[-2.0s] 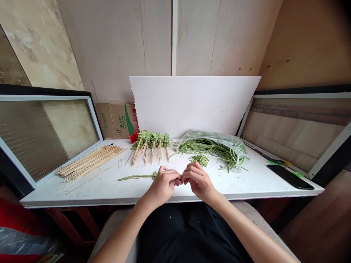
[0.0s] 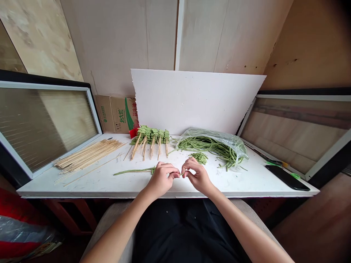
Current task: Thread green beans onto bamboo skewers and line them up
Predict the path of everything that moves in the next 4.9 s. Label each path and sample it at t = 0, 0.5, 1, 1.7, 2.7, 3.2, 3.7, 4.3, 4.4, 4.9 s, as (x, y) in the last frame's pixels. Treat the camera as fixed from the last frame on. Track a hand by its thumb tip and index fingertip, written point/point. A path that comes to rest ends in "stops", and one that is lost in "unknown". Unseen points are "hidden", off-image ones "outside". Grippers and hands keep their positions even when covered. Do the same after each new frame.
long green bean: (147, 170) (139, 170) (138, 170) (142, 170) (149, 177) (151, 181) (147, 184) (147, 184) (147, 184) (140, 182)
left hand: (178, 171)/(179, 178) (174, 167)/(176, 169) (173, 166)/(174, 167) (176, 168)/(172, 162) (175, 168)/(176, 168) (179, 170)/(180, 170) (179, 172)/(181, 173) (179, 174)/(182, 177) (178, 175)/(182, 178) (174, 167)/(177, 168)
right hand: (182, 169)/(183, 175) (207, 154)/(206, 154) (202, 151)/(205, 154) (175, 175)/(172, 171) (181, 171)/(181, 168) (182, 172)/(181, 169) (182, 173)/(178, 171) (186, 172)/(179, 174) (185, 172)/(179, 176) (185, 169)/(185, 169)

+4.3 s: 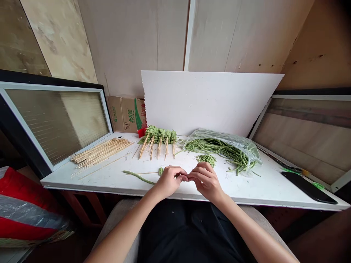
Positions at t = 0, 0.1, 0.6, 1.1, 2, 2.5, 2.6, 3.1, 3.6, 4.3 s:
left hand: (186, 176)/(189, 179) (185, 176)/(189, 179) (181, 168)/(184, 169) (182, 172)/(183, 163) (186, 174)/(186, 172) (183, 177)/(189, 181) (183, 178)/(189, 182) (188, 176)/(189, 177) (185, 171)/(186, 174) (184, 173)/(182, 167)
right hand: (193, 173)/(187, 175) (193, 174)/(186, 178) (192, 171)/(192, 170) (186, 178)/(184, 166) (189, 174)/(187, 173) (188, 175)/(188, 180) (187, 176)/(188, 181) (192, 172)/(189, 177) (192, 169)/(191, 169) (204, 160)/(202, 171)

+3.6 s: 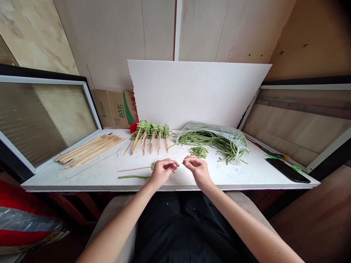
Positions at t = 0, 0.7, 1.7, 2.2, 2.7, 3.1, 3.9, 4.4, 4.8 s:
long green bean: (146, 177) (145, 177) (148, 180) (149, 177) (156, 175) (160, 173) (172, 163) (172, 169) (165, 162)
left hand: (178, 164)/(178, 167) (177, 166)/(175, 160) (178, 170)/(179, 167) (174, 170)/(180, 176) (172, 165)/(177, 167) (172, 163)/(179, 163) (178, 163)/(176, 161) (181, 169)/(183, 170) (173, 160)/(175, 161)
right hand: (184, 161)/(184, 162) (197, 152)/(195, 163) (180, 169)/(179, 168) (183, 168)/(179, 171) (194, 157)/(196, 159) (194, 157)/(195, 163) (186, 162)/(183, 159) (186, 166)/(181, 169) (190, 159)/(189, 158)

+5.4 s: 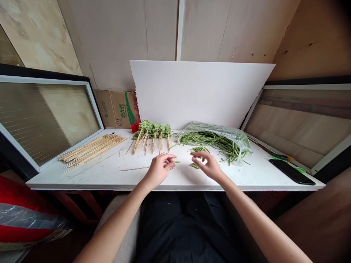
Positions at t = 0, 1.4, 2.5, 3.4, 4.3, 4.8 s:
long green bean: (172, 162) (177, 172) (178, 174) (171, 162) (180, 172) (176, 170)
left hand: (176, 163)/(177, 158) (178, 172)/(184, 177) (183, 170)/(179, 179) (172, 163)/(175, 161) (185, 179)/(184, 163) (184, 171)/(185, 170)
right hand: (193, 158)/(190, 155) (185, 169)/(185, 173) (194, 166)/(185, 169) (198, 160)/(200, 162) (185, 171)/(181, 170) (185, 169)/(182, 168)

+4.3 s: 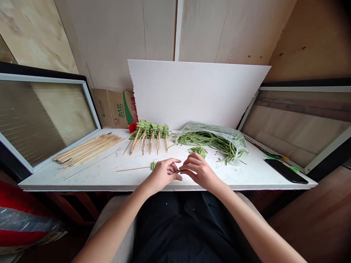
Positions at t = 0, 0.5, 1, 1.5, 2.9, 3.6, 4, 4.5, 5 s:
long green bean: (177, 172) (174, 170) (172, 170) (173, 166) (177, 173) (172, 166) (176, 171) (176, 165) (178, 170)
left hand: (182, 179)/(181, 163) (181, 171)/(183, 170) (182, 170)/(182, 170) (175, 168)/(180, 164) (175, 171)/(182, 178) (175, 168)/(178, 162) (179, 173)/(182, 163) (177, 167)/(178, 164) (180, 169)/(182, 172)
right hand: (182, 171)/(179, 170) (183, 169)/(180, 168) (186, 166)/(186, 165) (196, 161)/(199, 163) (184, 168)/(179, 173) (199, 161)/(201, 163) (186, 170)/(182, 166) (185, 164)/(184, 163) (183, 168)/(181, 170)

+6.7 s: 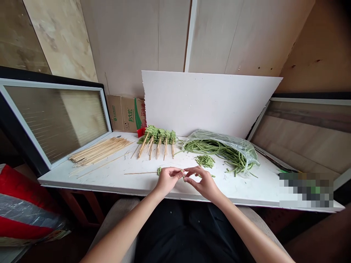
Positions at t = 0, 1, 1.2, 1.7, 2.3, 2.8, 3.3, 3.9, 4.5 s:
bamboo skewer with green bean pieces: (155, 172) (155, 172) (157, 169) (170, 161) (172, 163) stops
short green bean piece: (183, 175) (194, 167) (195, 167) (200, 160) stops
left hand: (185, 172)/(185, 172) (147, 171)/(149, 173) (147, 169)/(151, 169) (160, 162)/(163, 164) (162, 164)/(165, 166) (162, 164)/(164, 166) (160, 165)/(164, 167) (162, 165)/(166, 168) (163, 166)/(168, 169)
right hand: (185, 178)/(184, 171) (193, 169)/(193, 168) (195, 167)/(195, 167) (202, 162)/(199, 160) (204, 161)/(198, 160) (203, 162)/(199, 162) (201, 164)/(199, 163) (203, 163)/(200, 162) (202, 163)/(201, 165)

